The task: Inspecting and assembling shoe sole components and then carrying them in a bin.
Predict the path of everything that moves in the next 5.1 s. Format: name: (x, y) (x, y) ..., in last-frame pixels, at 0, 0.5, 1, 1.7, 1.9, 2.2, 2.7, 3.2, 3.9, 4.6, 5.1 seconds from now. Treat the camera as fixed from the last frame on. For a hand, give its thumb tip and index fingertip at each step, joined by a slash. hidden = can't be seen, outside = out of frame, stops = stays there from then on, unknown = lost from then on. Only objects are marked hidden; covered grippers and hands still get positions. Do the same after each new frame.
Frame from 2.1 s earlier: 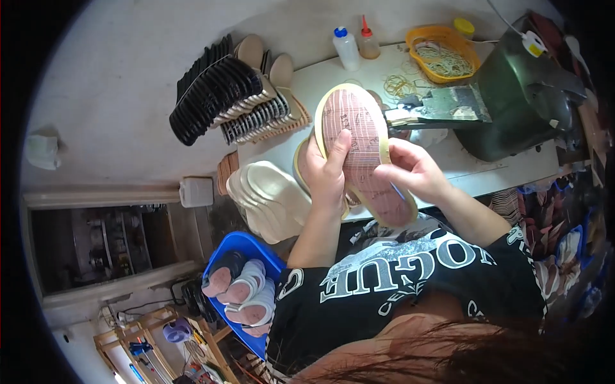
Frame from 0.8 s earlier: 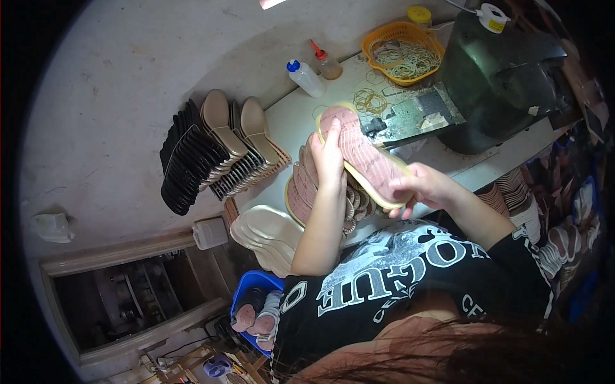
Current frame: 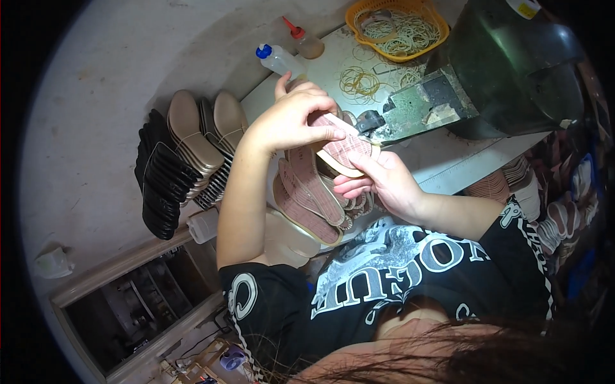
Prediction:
pink insole with cream edging: (334, 142) (325, 173) (367, 201) (350, 157) (343, 150) (336, 144) (325, 142) (341, 191) (365, 173) (318, 196) (316, 189)
pink insole with cream edging: (301, 213) (301, 213) (301, 213) (301, 213) (301, 213) (301, 213) (301, 213) (301, 213) (301, 213) (301, 213) (285, 239)
left hand: (341, 139)/(329, 121) (339, 152)/(323, 152) (352, 148)/(355, 168) (325, 114)/(321, 124) (348, 140)/(338, 125) (345, 131)/(331, 122) (333, 138)/(324, 123) (346, 160)/(333, 172) (341, 148)/(334, 166) (286, 204)/(279, 213) (288, 211)/(277, 211)
right hand: (356, 152)/(338, 162) (359, 147)/(345, 159) (364, 149)/(356, 157) (369, 173)/(359, 172) (359, 159)/(349, 163) (358, 174)/(349, 182) (358, 147)/(347, 165) (356, 159)/(348, 170) (392, 205)/(379, 192) (355, 206)/(347, 201) (353, 210)/(347, 181)

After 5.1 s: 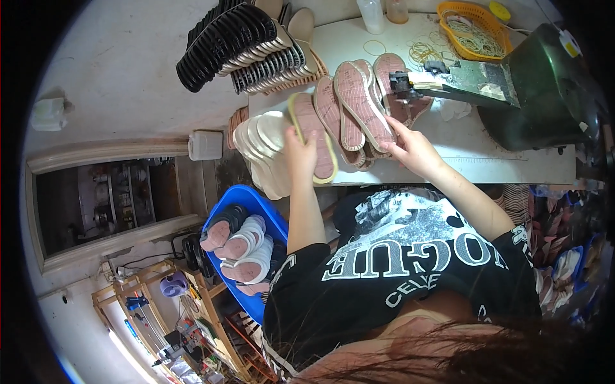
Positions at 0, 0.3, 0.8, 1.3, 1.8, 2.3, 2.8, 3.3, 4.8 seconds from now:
pink insole with cream edging: (363, 108) (340, 96) stops
pink insole with cream edging: (313, 136) (319, 121) (378, 135) (395, 100) (394, 94) (422, 89) (411, 70) (394, 71) (427, 113)
left hand: (314, 133)/(302, 131) (315, 127)/(309, 121) (357, 101)/(366, 92) (388, 83)/(383, 76) (357, 60)/(366, 60) (403, 53)/(405, 54) (414, 65)/(426, 39) (405, 68)/(395, 59) (417, 72)/(403, 85)
right hand: (384, 148)/(387, 124) (374, 164)/(372, 137) (409, 146)/(393, 144) (405, 125)/(410, 134) (420, 137)/(409, 143) (435, 128)/(421, 136) (428, 92)/(409, 100) (424, 82)/(406, 92) (432, 145)/(422, 134)

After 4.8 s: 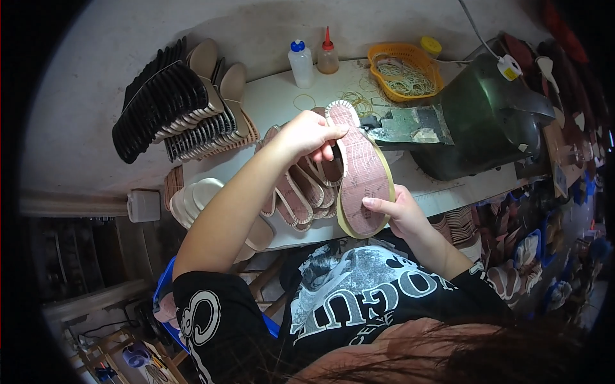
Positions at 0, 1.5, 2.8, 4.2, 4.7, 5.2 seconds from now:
pink insole with cream edging: (359, 171) (330, 118) (378, 175) (294, 187) stops
pink insole with cream edging: (256, 230) (256, 230) (256, 230) (256, 230) (241, 212) (306, 279)
left hand: (348, 128)/(333, 144) (331, 130)/(324, 117) (344, 153)/(329, 166) (267, 196)/(250, 186) (228, 205)/(214, 209) (300, 217)/(259, 179)
right hand: (368, 202)/(357, 191) (354, 145)/(339, 149) (362, 191)/(349, 187) (318, 216)/(323, 183) (334, 229)/(328, 219) (335, 276)/(312, 225)

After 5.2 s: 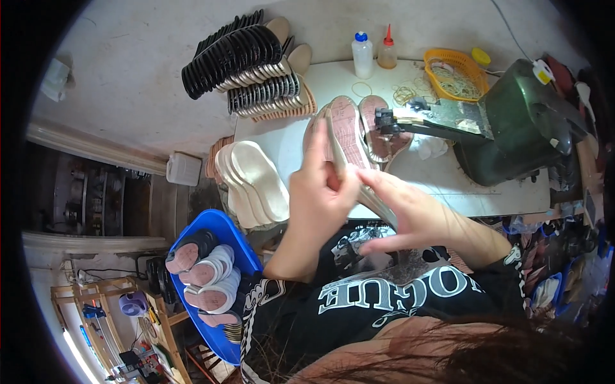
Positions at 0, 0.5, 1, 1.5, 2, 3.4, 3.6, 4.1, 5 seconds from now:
pink insole with cream edging: (351, 178) (435, 180) (417, 168) (437, 135) (413, 120) (412, 123) (413, 122) (418, 119) (414, 61)
left hand: (346, 167)/(315, 125) (397, 142)/(389, 119) (390, 144)/(399, 135) (389, 134)/(386, 124) (369, 94)/(370, 89) (392, 102)/(343, 75) (393, 99)/(345, 77) (389, 92)/(352, 77) (364, 67)/(360, 57)
right hand: (368, 234)/(357, 173) (419, 166)/(407, 149) (405, 157)/(389, 149) (411, 160)/(406, 165) (420, 152)/(399, 163) (396, 144)/(386, 148) (398, 147)/(389, 145) (410, 146)/(400, 143) (405, 134)/(385, 140)

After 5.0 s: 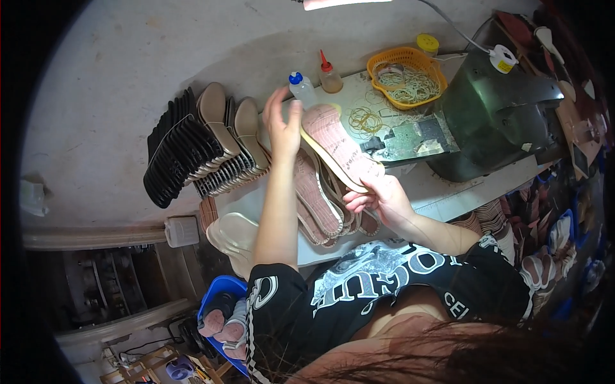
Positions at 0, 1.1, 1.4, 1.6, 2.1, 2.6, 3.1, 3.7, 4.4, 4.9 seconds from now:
pink insole with cream edging: (341, 149) (330, 181) (330, 197) (354, 200) (362, 175) (346, 156) (340, 152) (321, 163) (348, 180) (348, 170)
left hand: (306, 112)/(298, 100) (346, 163)/(333, 166) (351, 160)/(342, 171) (355, 160)/(348, 177) (345, 135)/(329, 156) (347, 159)/(342, 153) (345, 156)/(348, 134) (330, 159)/(316, 153) (354, 170)/(340, 186) (343, 153)/(326, 169)
right hand: (365, 177)/(348, 186) (361, 156)/(349, 166) (361, 158)/(353, 166) (367, 177)/(360, 183) (371, 204)/(362, 200) (354, 193)/(345, 191) (356, 177)/(344, 177) (355, 160)/(343, 169) (355, 198)/(349, 180) (392, 206)/(383, 213)

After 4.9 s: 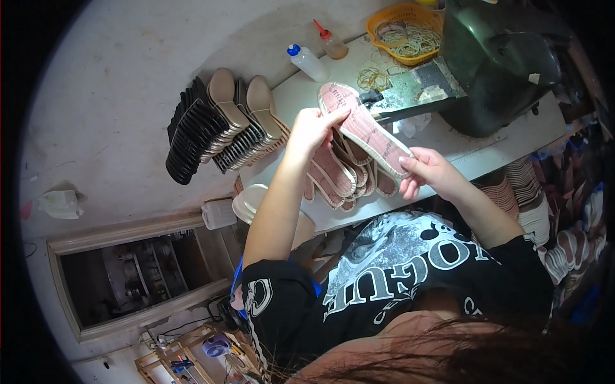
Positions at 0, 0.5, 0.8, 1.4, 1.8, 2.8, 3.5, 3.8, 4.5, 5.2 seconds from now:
pink insole with cream edging: (365, 132) (333, 137) (326, 145) (307, 143) (307, 143) (307, 143) (307, 143) hidden hidden hidden
pink insole with cream edging: (300, 226) (300, 226) (300, 226) (286, 208) (333, 164) (362, 156) (364, 129) (356, 123) (341, 120) (331, 137)
left hand: (348, 111)/(335, 129) (271, 134)/(290, 137) (291, 211)/(271, 220) (290, 217)/(287, 227) (339, 208)/(320, 202) (335, 129)/(330, 115) (335, 96)/(336, 92) (332, 88)/(310, 89) (345, 115)/(335, 107) (340, 120)/(327, 127)
right hand: (401, 160)/(395, 169) (356, 165)/(355, 174) (341, 190)/(343, 161) (341, 219)/(335, 209) (347, 181)/(336, 174) (361, 138)/(370, 147) (384, 157)/(376, 161) (373, 140)/(364, 144) (358, 124)/(347, 134) (359, 115)/(351, 129)

